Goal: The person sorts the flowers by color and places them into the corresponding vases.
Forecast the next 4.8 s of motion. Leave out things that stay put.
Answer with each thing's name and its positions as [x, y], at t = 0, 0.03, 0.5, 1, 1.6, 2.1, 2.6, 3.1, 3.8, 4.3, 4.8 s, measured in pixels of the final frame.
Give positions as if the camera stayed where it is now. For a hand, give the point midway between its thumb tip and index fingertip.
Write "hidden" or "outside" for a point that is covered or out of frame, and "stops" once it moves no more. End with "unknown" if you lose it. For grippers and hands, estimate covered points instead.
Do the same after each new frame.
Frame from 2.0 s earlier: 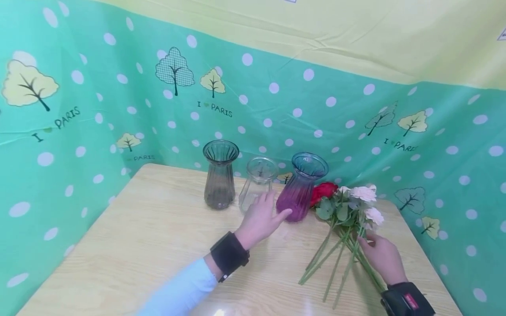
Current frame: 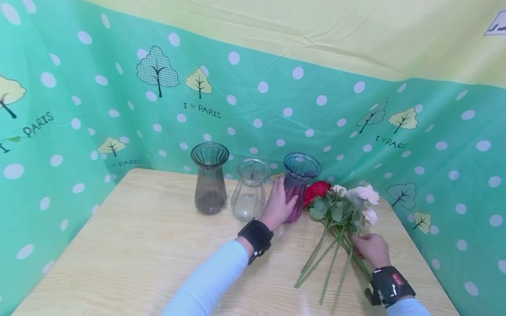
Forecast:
pink peony sprig with bud: [364, 200] [365, 201] [380, 218] [388, 207] [401, 181] [424, 152] [431, 137] [408, 128] [364, 128] [352, 130] [346, 132]
right hand: [354, 244] [354, 244] [358, 244] [360, 230] [369, 195] [387, 161] [387, 142] [360, 141] [326, 149] stops

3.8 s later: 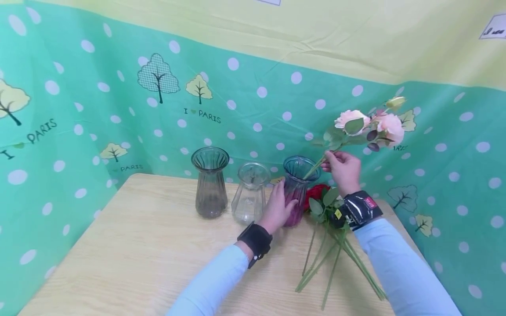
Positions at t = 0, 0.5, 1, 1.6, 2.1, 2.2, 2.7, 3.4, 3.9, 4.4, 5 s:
pink peony sprig with bud: [362, 131] [350, 133] [345, 135] [332, 137] [322, 143] [320, 143] stops
right hand: [325, 152] [323, 151] [323, 151] [317, 156] [310, 163] [309, 165] [310, 164] [332, 175] [341, 208] [317, 228] [317, 221]

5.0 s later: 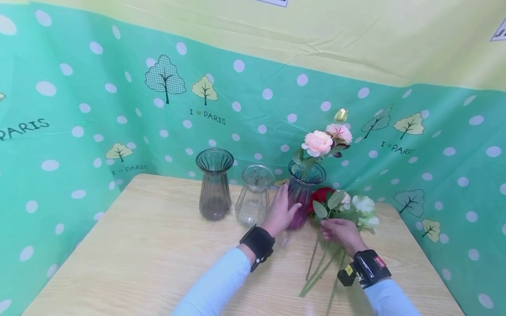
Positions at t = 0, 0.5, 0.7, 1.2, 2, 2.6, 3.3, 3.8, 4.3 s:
single pale pink rose: [342, 202] [342, 201] [340, 199] [360, 178] [408, 154] [407, 148] [364, 137] [376, 159] [363, 155]
right hand: [321, 224] [322, 222] [328, 223] [347, 205] [381, 163] [367, 159] [330, 172] stops

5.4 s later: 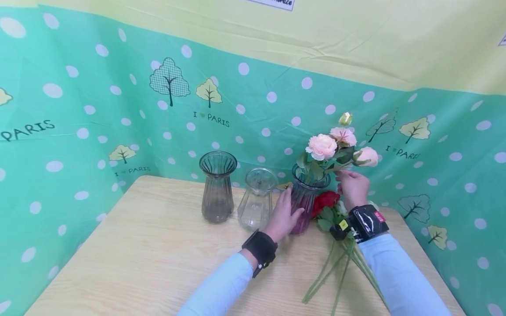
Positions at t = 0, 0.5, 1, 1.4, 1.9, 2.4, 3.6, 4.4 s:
white-green rose: [367, 211] [367, 211] [367, 211] [367, 211] [367, 211] [367, 211] [375, 209] [413, 193]
right hand: [335, 171] [326, 172] [334, 178] [359, 203] [367, 230] [360, 247] [357, 239] [363, 204]

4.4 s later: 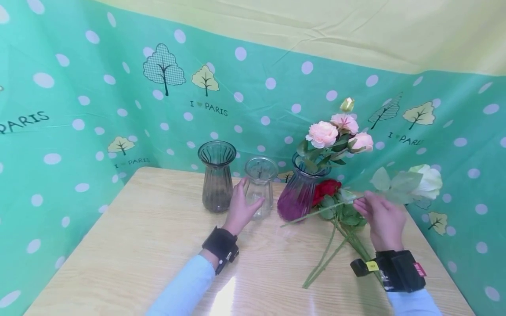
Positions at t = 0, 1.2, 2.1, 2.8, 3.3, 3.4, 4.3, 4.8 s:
white-green rose: [416, 183] [420, 161] [371, 150] [335, 134] [310, 129] [304, 128] [284, 111] [284, 111]
right hand: [364, 194] [348, 161] [310, 159] [287, 161] [273, 162] [270, 162] [260, 154] [261, 153]

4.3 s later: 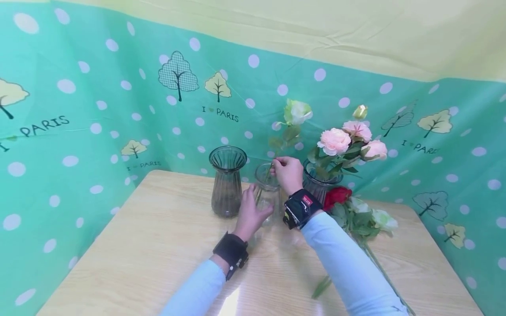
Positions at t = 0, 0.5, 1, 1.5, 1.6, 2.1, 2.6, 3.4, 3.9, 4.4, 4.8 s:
white-green rose: [296, 117] [296, 116] [307, 121] [314, 123] stops
white-green rose: [383, 221] [383, 221] [383, 221] [383, 221] [383, 221] [383, 221] [383, 221] [383, 221] [383, 221] [383, 215] [389, 212]
right hand: [271, 159] [271, 159] [275, 158] [285, 154] [291, 154] [326, 158] [361, 173] [381, 220] [371, 241] [364, 240] [371, 233]

